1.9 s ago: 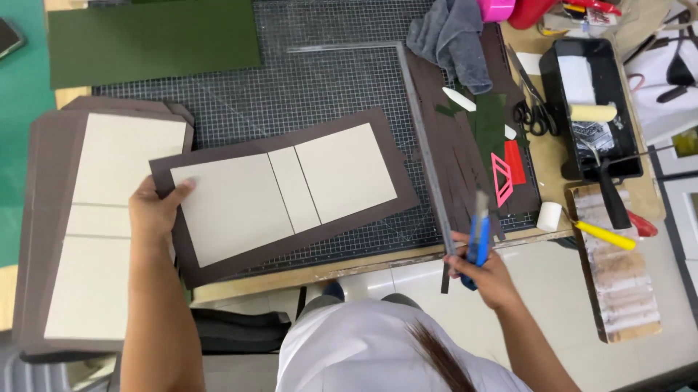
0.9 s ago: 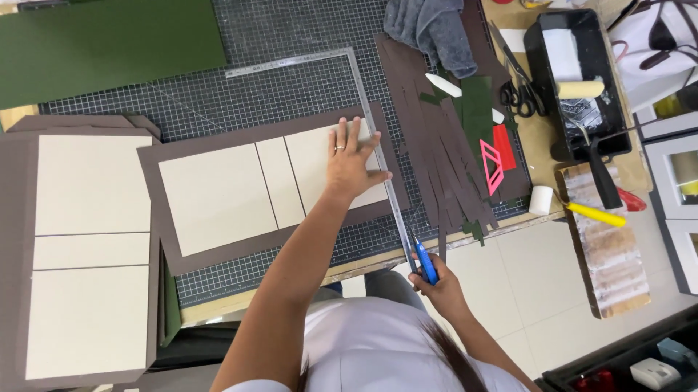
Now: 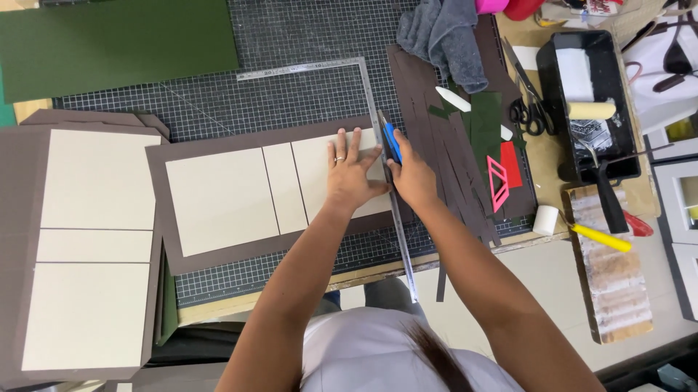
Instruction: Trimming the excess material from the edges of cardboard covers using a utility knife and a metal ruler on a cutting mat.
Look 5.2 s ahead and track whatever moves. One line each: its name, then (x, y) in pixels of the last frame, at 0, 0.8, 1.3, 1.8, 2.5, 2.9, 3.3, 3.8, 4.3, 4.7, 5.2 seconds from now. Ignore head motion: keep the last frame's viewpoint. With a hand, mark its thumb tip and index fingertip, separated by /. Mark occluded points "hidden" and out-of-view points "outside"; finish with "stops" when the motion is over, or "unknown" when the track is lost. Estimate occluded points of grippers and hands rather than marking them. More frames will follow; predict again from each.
brown cover with cream cardboard panels: (285, 188) (285, 188) (285, 188) (285, 188) (259, 170) (208, 205) (265, 193) stops
L-shaped metal ruler: (388, 180) (388, 180) (388, 180) (388, 180) (391, 172) (400, 184) (394, 166) (373, 181) (370, 186) stops
blue utility knife: (392, 139) (404, 200) (430, 219) (417, 194) (432, 258) (444, 262) (437, 250) (401, 269) (395, 274) (395, 276) (420, 226)
left hand: (393, 190)/(380, 148) (388, 189)/(380, 148) (386, 186)/(376, 155) (206, 271)/(158, 286) (171, 213)/(154, 212) (238, 99)/(211, 77) (346, 140)/(347, 109) (368, 186)/(364, 159) (387, 187)/(378, 154) (385, 187)/(369, 150) (376, 199)/(367, 153)
right hand: (389, 161)/(397, 130) (407, 222)/(406, 192) (430, 245)/(433, 211) (418, 215)/(421, 185) (409, 280)/(423, 270) (430, 286)/(431, 261) (418, 272)/(425, 250) (388, 290)/(398, 268) (384, 297)/(393, 275) (381, 297)/(391, 277) (407, 247)/(427, 221)

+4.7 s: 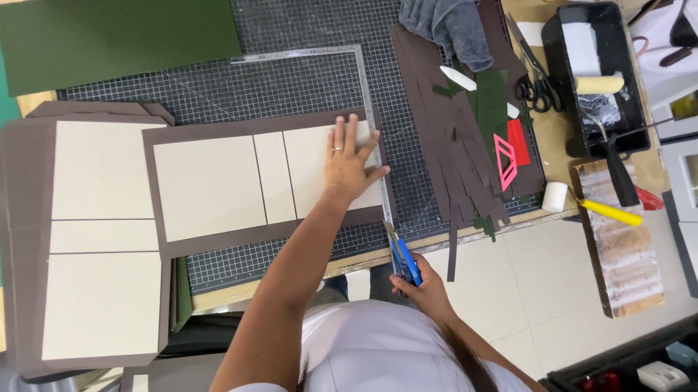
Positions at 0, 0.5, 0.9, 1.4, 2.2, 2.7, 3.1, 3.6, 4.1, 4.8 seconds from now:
brown cover with cream cardboard panels: (274, 177) (274, 177) (274, 177) (274, 177) (274, 177) (274, 177) (274, 177) (272, 139) (279, 134) (324, 145)
L-shaped metal ruler: (378, 166) (378, 169) (378, 169) (378, 169) (378, 169) (378, 169) (378, 169) (391, 162) (407, 155) (387, 134)
blue utility knife: (406, 257) (430, 205) (384, 137) (382, 139) (401, 238) (398, 184) (460, 202) (433, 241) (467, 234) (440, 218)
short brown offcut strip: hidden hidden hidden hidden (382, 152) (383, 153) (433, 170) stops
left hand: (392, 167)/(375, 132) (384, 180)/(372, 135) (382, 182)/(371, 137) (380, 183)/(371, 137) (378, 182)/(371, 136) (373, 183)/(364, 146) (224, 258)/(172, 266) (206, 176)/(192, 176) (196, 102)/(147, 87) (302, 47)/(308, 14)
right hand: (392, 278)/(401, 258) (417, 226)/(435, 199) (383, 158)/(389, 125) (380, 161)/(384, 128) (406, 264)/(402, 230) (400, 212)/(403, 177) (442, 225)/(461, 218) (417, 266)/(425, 249) (450, 259)/(449, 239) (420, 240)/(423, 221)

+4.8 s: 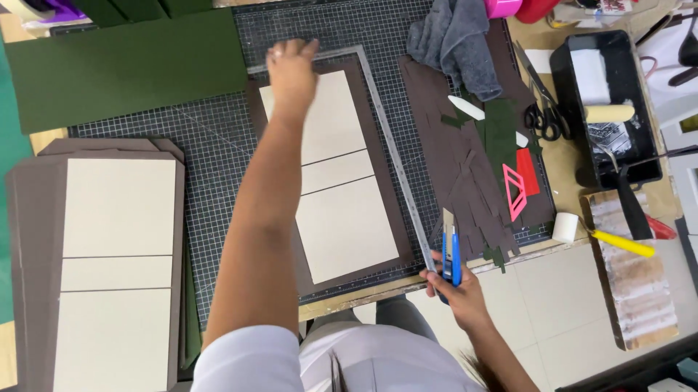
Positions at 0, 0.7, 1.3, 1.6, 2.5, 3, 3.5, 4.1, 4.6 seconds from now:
L-shaped metal ruler: (397, 166) (385, 165) (382, 167) (380, 165) (381, 166) (397, 175) stops
blue utility knife: (450, 250) (427, 253) (418, 260) (418, 257) (414, 208) (376, 103) (365, 81) (380, 134) (411, 265)
left hand: (311, 77)/(318, 45) (371, 144)/(362, 116) (389, 148)/(375, 113) (387, 151)/(372, 115) (380, 154)/(367, 114) (377, 161)/(365, 115) stops
right hand: (430, 274)/(433, 252) (412, 275)/(416, 258) (410, 276)/(423, 267) (404, 277)/(420, 270) (401, 234)/(415, 223) (378, 122)/(385, 87) (368, 104)/(368, 72) (385, 160)/(382, 130) (415, 293)/(417, 261)

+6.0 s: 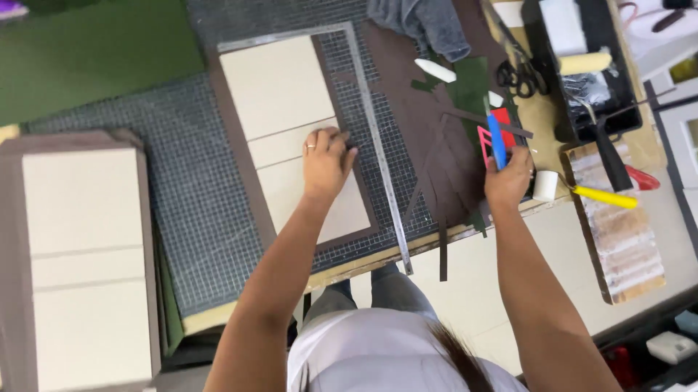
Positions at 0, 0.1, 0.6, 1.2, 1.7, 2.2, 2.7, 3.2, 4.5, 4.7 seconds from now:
brown cover with cream cardboard panels: (294, 142) (301, 141) (298, 142) (271, 220) (268, 220) (268, 220) (268, 220) (268, 220) (261, 227) (237, 215)
blue utility knife: (495, 139) (510, 139) (521, 138) (381, 124) (358, 125) (378, 155) (371, 167) (392, 193) (364, 126) (387, 130)
pink corner-cutting jig: (487, 149) (487, 149) (493, 151) (354, 155) (341, 147) (343, 146) (344, 148) (344, 146) (362, 160) (374, 164)
left hand: (360, 151)/(352, 134) (352, 168)/(347, 156) (352, 161)/(343, 142) (316, 242)/(311, 228) (350, 161)/(343, 134) (351, 158)/(346, 135) (351, 158)/(346, 137) (351, 158)/(345, 135) (177, 284)/(179, 289) (154, 290)/(150, 286)
right hand: (494, 162)/(512, 153) (496, 161)/(515, 152) (495, 159)/(517, 154) (366, 155)/(386, 144) (354, 151)/(367, 139) (374, 174)/(384, 147) (376, 190)/(372, 158) (400, 216)/(393, 183) (370, 155)/(379, 138) (379, 161)/(390, 146)

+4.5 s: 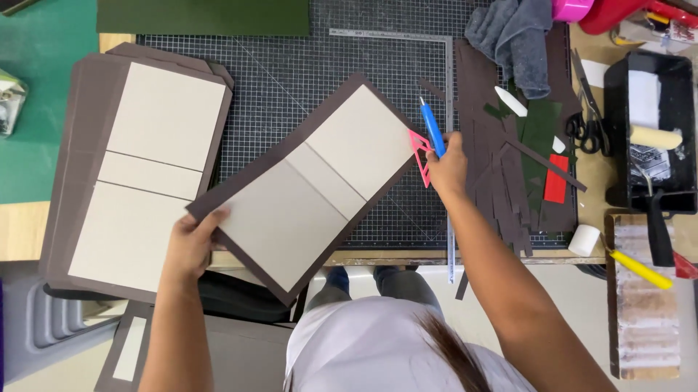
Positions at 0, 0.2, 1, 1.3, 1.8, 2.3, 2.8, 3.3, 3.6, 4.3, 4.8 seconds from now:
brown cover with cream cardboard panels: (318, 183) (307, 162) (283, 177) (283, 177) (283, 177) (283, 177) (283, 177) (283, 177) (283, 177) (309, 181) (313, 152)
blue utility knife: (432, 127) (452, 137) (402, 138) (396, 143) (416, 167) (410, 191) (426, 216) (472, 193) (396, 167) (536, 170) (476, 249)
pink corner-cutting jig: (421, 157) (431, 164) (389, 165) (386, 167) (382, 175) (381, 176) (381, 175) (378, 174) (378, 172) (496, 166) (496, 166)
left hand: (228, 209)/(225, 215) (211, 205)/(206, 202) (378, 267)/(381, 270) (377, 202)/(376, 188) (388, 179)/(382, 160) (388, 179)/(383, 161) (387, 178)/(382, 160) (333, 161)/(328, 134) (191, 141)/(134, 121) (205, 157)/(194, 167) (291, 246)/(285, 246)
right hand: (429, 155)/(441, 143) (435, 163)/(450, 153) (399, 160)/(411, 148) (399, 165)/(407, 151) (411, 184)/(422, 162) (416, 211)/(409, 179) (439, 239)/(427, 206) (466, 216)/(476, 182) (392, 179)/(407, 178) (506, 186)/(527, 198) (449, 267)/(465, 264)

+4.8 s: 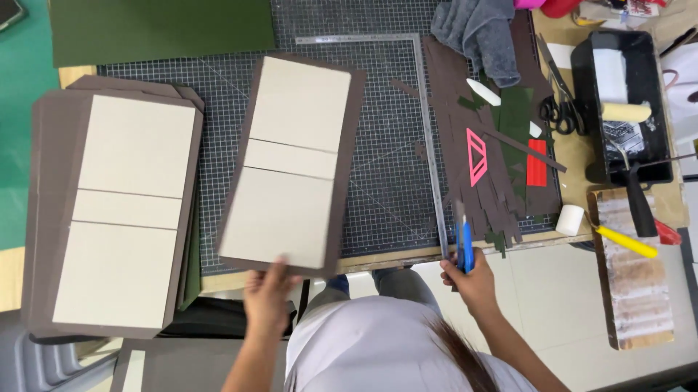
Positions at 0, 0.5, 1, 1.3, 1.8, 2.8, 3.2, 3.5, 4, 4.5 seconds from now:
brown cover with cream cardboard panels: (291, 160) (343, 141) stops
L-shaped metal ruler: (432, 155) (397, 144) (393, 142) stops
blue utility knife: (465, 240) (431, 228) (420, 233) (417, 230) (430, 237) (396, 71) (388, 59) (386, 57) (401, 147) (426, 281)
left hand: (281, 257)/(275, 259) (369, 237)/(364, 237) (384, 185)/(386, 164) (401, 134)/(394, 102) (398, 131)/(390, 93) (390, 138)/(383, 94) stops
right hand: (441, 260)/(456, 255) (409, 253)/(418, 236) (403, 252)/(413, 243) (404, 252)/(412, 242) (410, 257)/(422, 250) (392, 94)/(404, 61) (386, 81)/(392, 50) (386, 82)/(388, 53) (403, 170)/(404, 142) (428, 309)/(433, 271)

